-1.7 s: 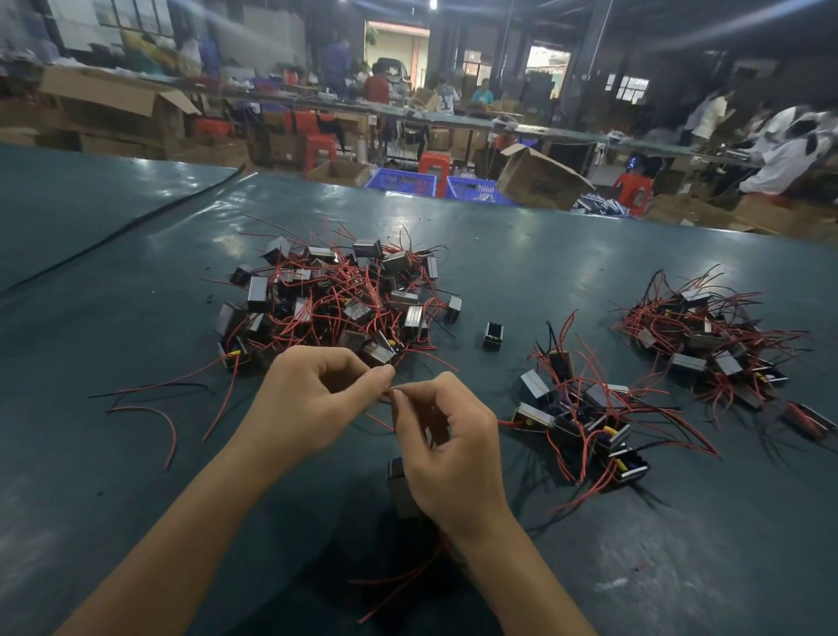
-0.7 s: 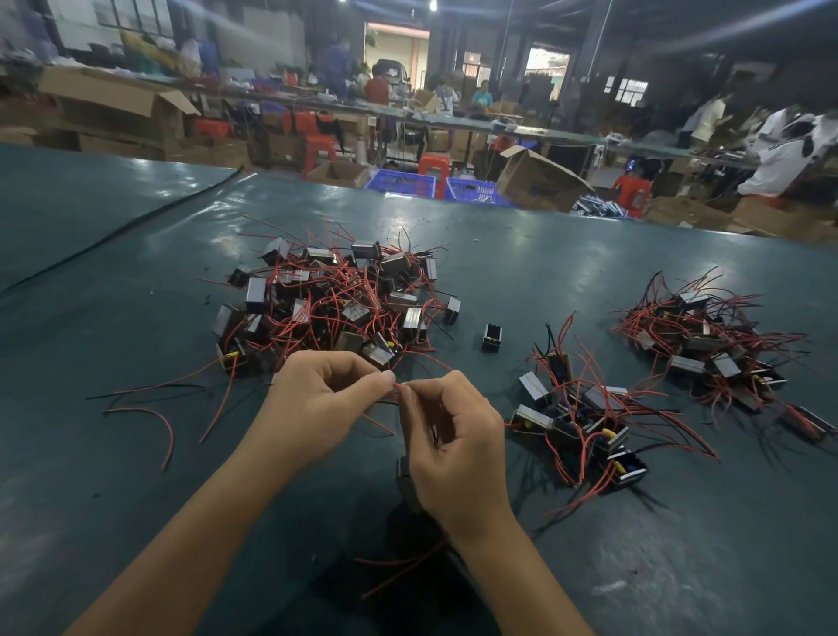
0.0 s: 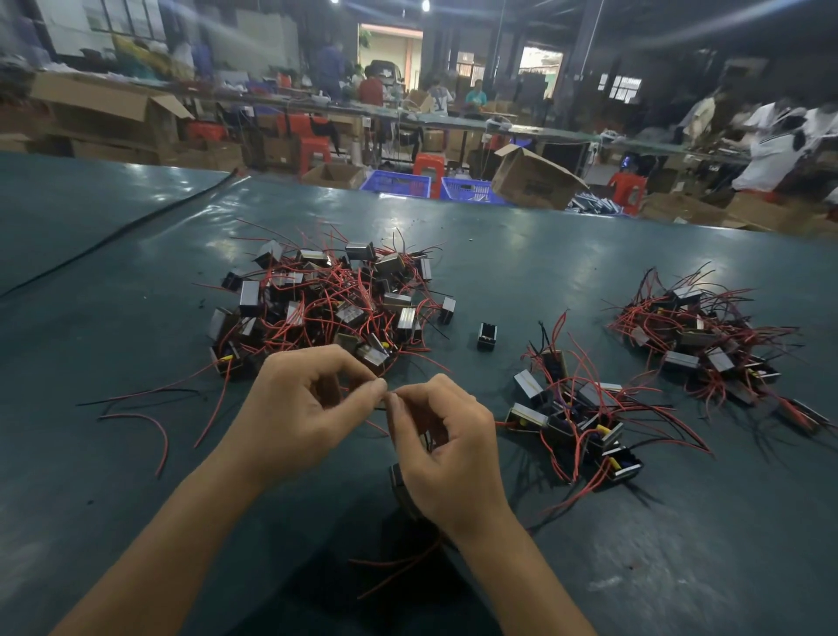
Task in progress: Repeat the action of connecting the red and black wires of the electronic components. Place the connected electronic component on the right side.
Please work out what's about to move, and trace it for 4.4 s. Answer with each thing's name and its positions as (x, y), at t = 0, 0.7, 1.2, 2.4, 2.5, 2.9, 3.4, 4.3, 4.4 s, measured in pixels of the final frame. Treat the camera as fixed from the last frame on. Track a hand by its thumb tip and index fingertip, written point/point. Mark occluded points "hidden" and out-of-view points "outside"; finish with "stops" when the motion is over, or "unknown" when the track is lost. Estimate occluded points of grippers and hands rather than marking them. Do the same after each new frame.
joined pair of black components with red and black wires: (403, 490) (406, 492) (403, 496) (417, 494) (415, 490) (416, 483) (477, 452) (584, 399) (584, 399)
small black component with red and black wires: hidden hidden (315, 362) (315, 362) (315, 362) (315, 362) (331, 369) (357, 381) (354, 373)
left hand: (386, 386)/(381, 398) (389, 392)/(389, 382) (386, 383)/(381, 409) (372, 386)/(355, 421) (376, 385)/(355, 413) (363, 374)/(342, 403) (333, 389)/(320, 337) (360, 370)/(364, 389) (352, 361)/(358, 381)
right hand: (390, 396)/(385, 407) (402, 386)/(393, 398) (391, 390)/(385, 399) (396, 397)/(393, 397) (397, 394)/(394, 394) (406, 386)/(413, 398) (553, 354)/(608, 334) (391, 416)/(392, 394) (375, 430)/(372, 405)

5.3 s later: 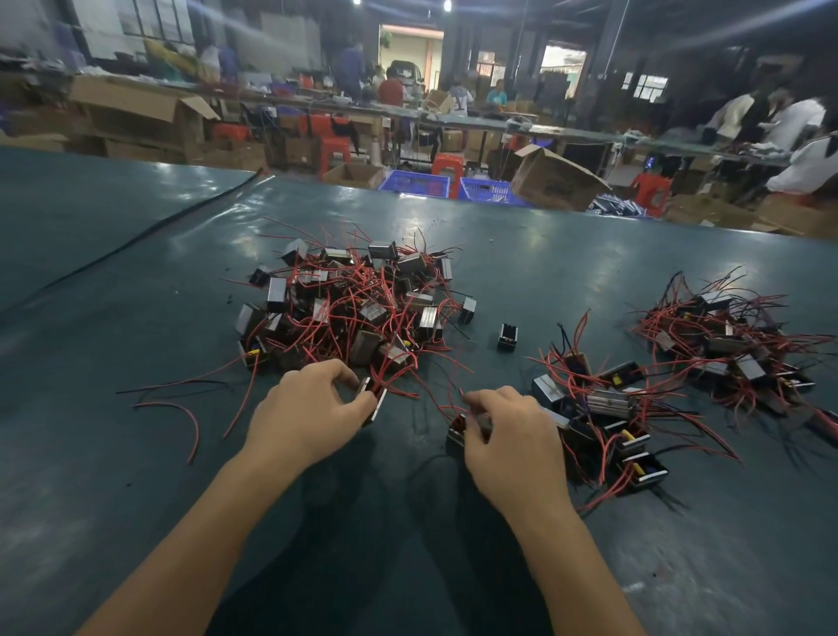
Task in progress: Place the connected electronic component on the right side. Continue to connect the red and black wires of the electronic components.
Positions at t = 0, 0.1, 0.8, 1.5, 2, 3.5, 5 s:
small black component with red and black wires: (373, 400) (377, 405) (382, 434) (379, 433) (367, 421) (370, 421) (405, 442)
small black component with red and black wires: (461, 433) (466, 427) (456, 437) (448, 443) (451, 444) (446, 428) (426, 426)
left hand: (372, 391)/(360, 393) (377, 396)/(365, 398) (406, 386)/(405, 351) (385, 389)/(386, 376) (356, 369)/(351, 367) (390, 394)/(340, 286) (425, 400)/(431, 392)
right hand: (465, 410)/(459, 391) (440, 411)/(439, 377) (425, 401)/(428, 404) (455, 388)/(453, 375) (464, 425)/(475, 422) (467, 402)/(466, 395) (438, 396)/(454, 381)

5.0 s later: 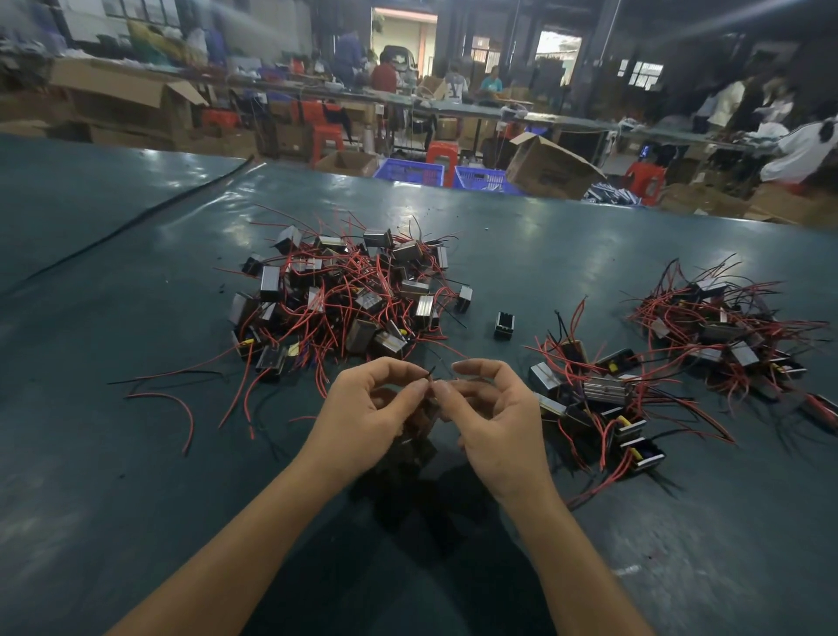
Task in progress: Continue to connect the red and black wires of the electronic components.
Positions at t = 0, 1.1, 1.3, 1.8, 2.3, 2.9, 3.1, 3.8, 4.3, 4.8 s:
small black component with red and black wires: (403, 429) (397, 438) (397, 443) (385, 443) (400, 444) (398, 450) hidden hidden hidden hidden
small black component with red and black wires: (424, 413) (425, 417) (425, 420) (424, 415) (421, 431) (432, 435) (432, 440) (420, 427) (417, 426) (420, 434)
left hand: (423, 387)/(429, 379) (419, 390)/(430, 378) (424, 392)/(432, 382) (403, 372)/(403, 363) (419, 393)/(437, 380) (444, 407)/(447, 390) (438, 405)/(448, 394) (423, 386)/(429, 373) (415, 392)/(424, 356) (433, 403)/(437, 375)
right hand: (435, 383)/(452, 368) (445, 408)/(436, 379) (428, 404)/(432, 379) (445, 378)/(441, 377) (430, 391)/(429, 384) (439, 383)/(440, 389) (443, 383)/(453, 377) (432, 387)/(438, 364) (423, 394)/(420, 380) (435, 394)/(434, 388)

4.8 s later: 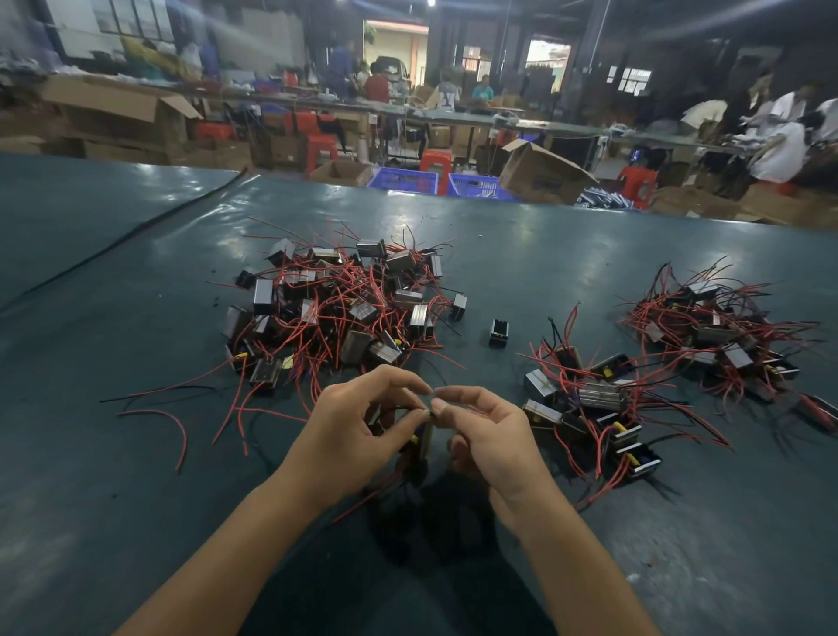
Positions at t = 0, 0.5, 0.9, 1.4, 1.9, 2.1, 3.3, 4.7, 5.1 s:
small black component with red and black wires: (415, 446) (395, 434) (405, 446) (393, 444) (406, 451) (402, 446) (412, 459) (400, 446) (406, 461)
left hand: (428, 414)/(430, 386) (412, 392)/(410, 371) (416, 398)/(416, 371) (406, 390)/(417, 375) (417, 403)/(421, 375) (414, 400)/(422, 390) (424, 416)/(436, 409) (414, 398)/(406, 371) (413, 411)/(410, 375)
right hand: (430, 404)/(429, 399) (419, 402)/(415, 409) (422, 394)/(420, 405) (420, 410)/(415, 394) (427, 401)/(429, 391) (422, 404)/(424, 397) (420, 402)/(431, 404) (423, 410)/(423, 404) (422, 411)/(424, 395)

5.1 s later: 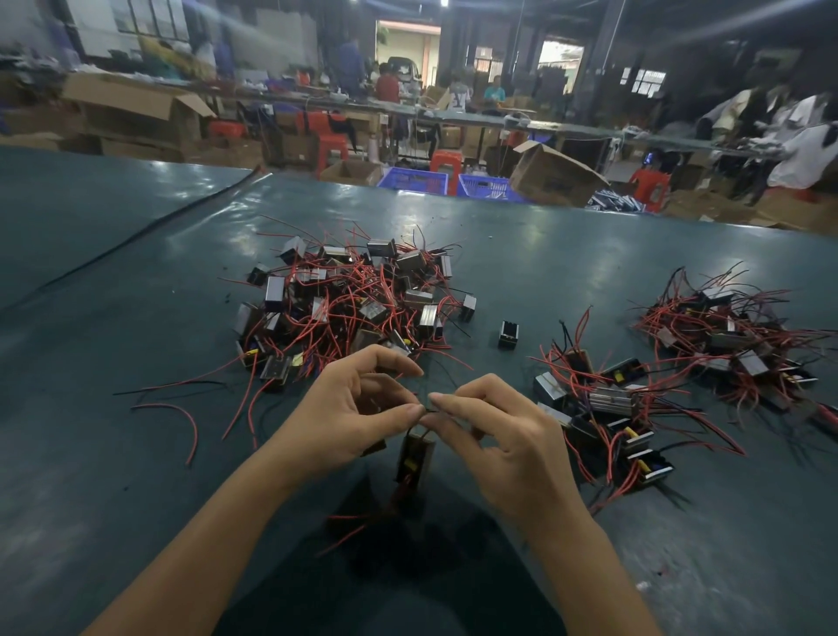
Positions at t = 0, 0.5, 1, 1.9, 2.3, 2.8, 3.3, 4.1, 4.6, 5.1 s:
small black component with red and black wires: hidden hidden hidden hidden hidden hidden hidden (385, 454) (388, 455) (374, 430)
small black component with red and black wires: (414, 462) (417, 462) (412, 456) (417, 452) (410, 443) (419, 440) (388, 422) (471, 442) (468, 441) (480, 430)
left hand: (422, 412)/(420, 376) (431, 413)/(431, 385) (430, 408)/(427, 377) (428, 406)/(432, 383) (421, 393)/(417, 357) (426, 398)/(432, 367) (398, 372)/(412, 364) (392, 346)/(406, 335) (383, 392)/(389, 378) (349, 362)/(355, 355)
right hand: (431, 411)/(433, 395) (440, 392)/(446, 439) (434, 394)/(436, 412) (431, 400)/(429, 424) (431, 400)/(431, 403) (435, 394)/(438, 412) (426, 398)/(431, 385) (489, 373)/(505, 359) (476, 380)/(482, 375) (494, 380)/(504, 368)

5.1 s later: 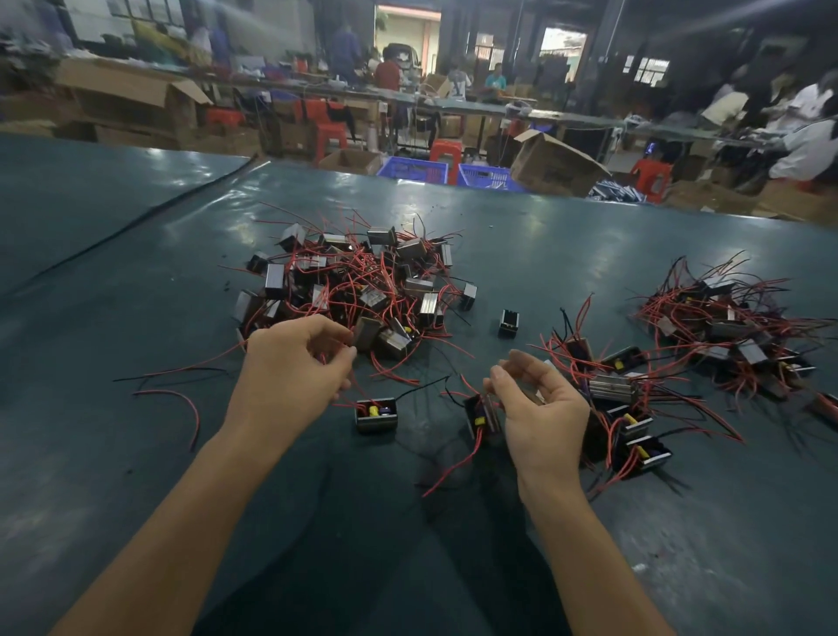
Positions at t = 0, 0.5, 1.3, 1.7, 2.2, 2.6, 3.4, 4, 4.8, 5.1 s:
small black component with red and black wires: (376, 414) (382, 416) (398, 391) (444, 400) (439, 446) (438, 405) (426, 394) (433, 401) (405, 439) (406, 434)
small black component with red and black wires: (481, 416) (479, 413) (454, 412) (466, 420) (457, 430) (466, 418) (468, 419) (471, 420) (446, 456) (454, 450)
left hand: (350, 348)/(356, 341) (395, 419)/(403, 389) (413, 416)/(409, 341) (396, 334)/(396, 327) (432, 397)/(432, 356) (404, 374)/(393, 422) (394, 338)/(394, 341) (409, 378)/(410, 369) (421, 406)/(434, 392) (399, 364)/(344, 279)
right hand: (495, 366)/(505, 354) (500, 369)/(514, 353) (449, 385)/(441, 370) (473, 364)/(467, 368) (454, 371)/(443, 375) (485, 357)/(466, 360) (491, 355)/(472, 359) (488, 355)/(470, 362) (425, 398)/(425, 396) (437, 388)/(437, 391)

